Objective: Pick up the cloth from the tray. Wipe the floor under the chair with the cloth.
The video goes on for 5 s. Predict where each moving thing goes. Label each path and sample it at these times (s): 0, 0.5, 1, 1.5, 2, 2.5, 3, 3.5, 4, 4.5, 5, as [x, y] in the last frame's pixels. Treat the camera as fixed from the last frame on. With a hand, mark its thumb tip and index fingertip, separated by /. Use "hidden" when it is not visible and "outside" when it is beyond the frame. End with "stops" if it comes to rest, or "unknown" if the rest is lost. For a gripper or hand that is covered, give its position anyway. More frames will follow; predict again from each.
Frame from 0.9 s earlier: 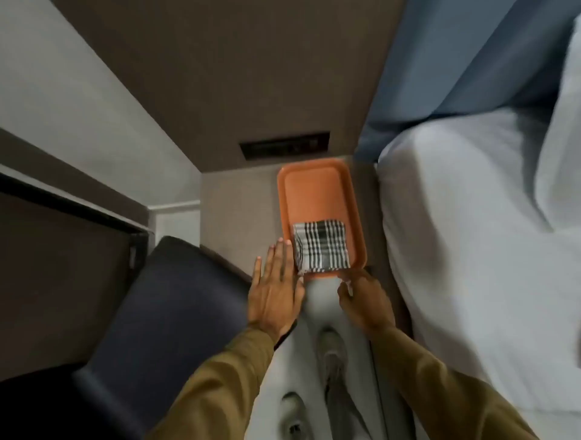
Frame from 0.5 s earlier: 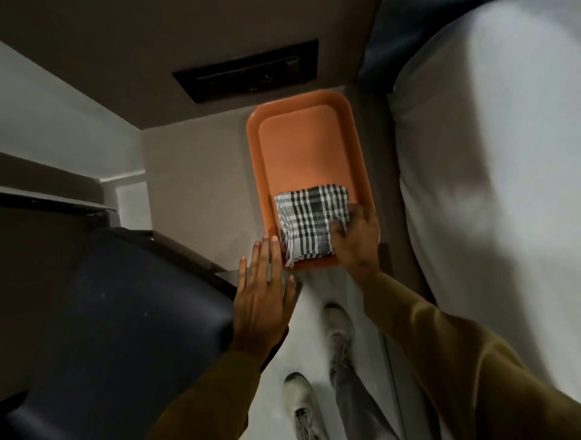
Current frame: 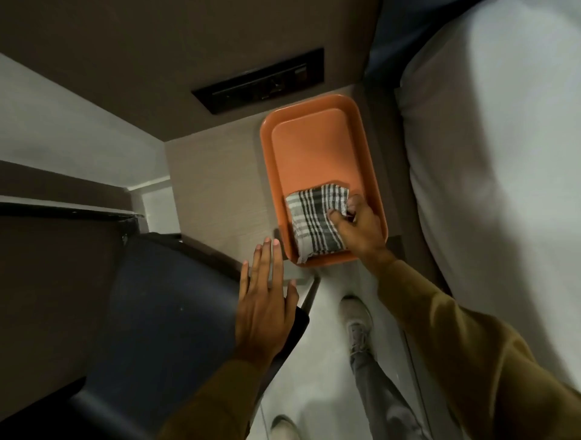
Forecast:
black and white checkered cloth: [318, 220] [367, 375] outside outside [251, 439] outside outside [250, 432] [256, 422] outside outside
left hand: [291, 280]/[277, 243] [253, 384]/[246, 332] [246, 438]/[249, 402] [253, 436]/[247, 401] [253, 438]/[244, 400] outside/[244, 399] outside/[244, 400] [250, 434]/[238, 392] [249, 437]/[240, 394] [251, 436]/[245, 399] [284, 394]/[282, 351]
right hand: [332, 213]/[338, 208] [389, 355]/[380, 340] outside outside outside/[257, 426] outside/[249, 436] outside [253, 439]/[255, 425] [254, 429]/[258, 416] outside outside

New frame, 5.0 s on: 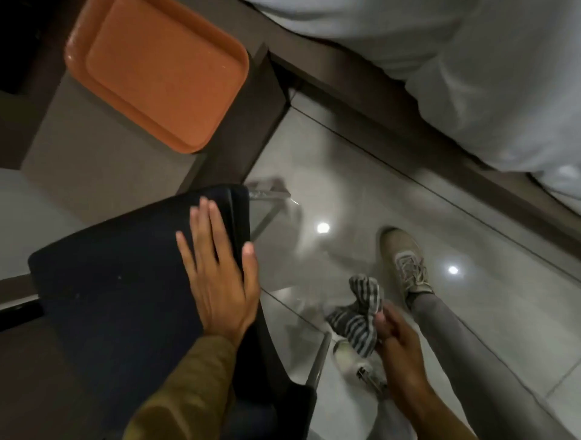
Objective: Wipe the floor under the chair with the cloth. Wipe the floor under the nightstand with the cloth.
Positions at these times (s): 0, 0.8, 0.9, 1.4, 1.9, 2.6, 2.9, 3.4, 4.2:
black and white checkered cloth: [358, 319] [249, 170] [255, 178] [252, 166] [269, 179] [262, 176] [254, 179] [246, 170] [256, 178]
left hand: [242, 241]/[210, 207] [230, 140]/[204, 125] [232, 139]/[207, 126] [228, 141]/[208, 125] [223, 147]/[205, 127] [224, 146]/[209, 127] [228, 142]/[211, 128] [224, 147]/[198, 118] [227, 140]/[204, 125]
right hand: [379, 315]/[364, 302] [247, 197]/[252, 182] [252, 203]/[256, 189] [249, 191]/[249, 166] [271, 191]/[267, 179] [267, 191]/[259, 175] [260, 201]/[254, 176] [250, 194]/[244, 170] [259, 201]/[258, 177]

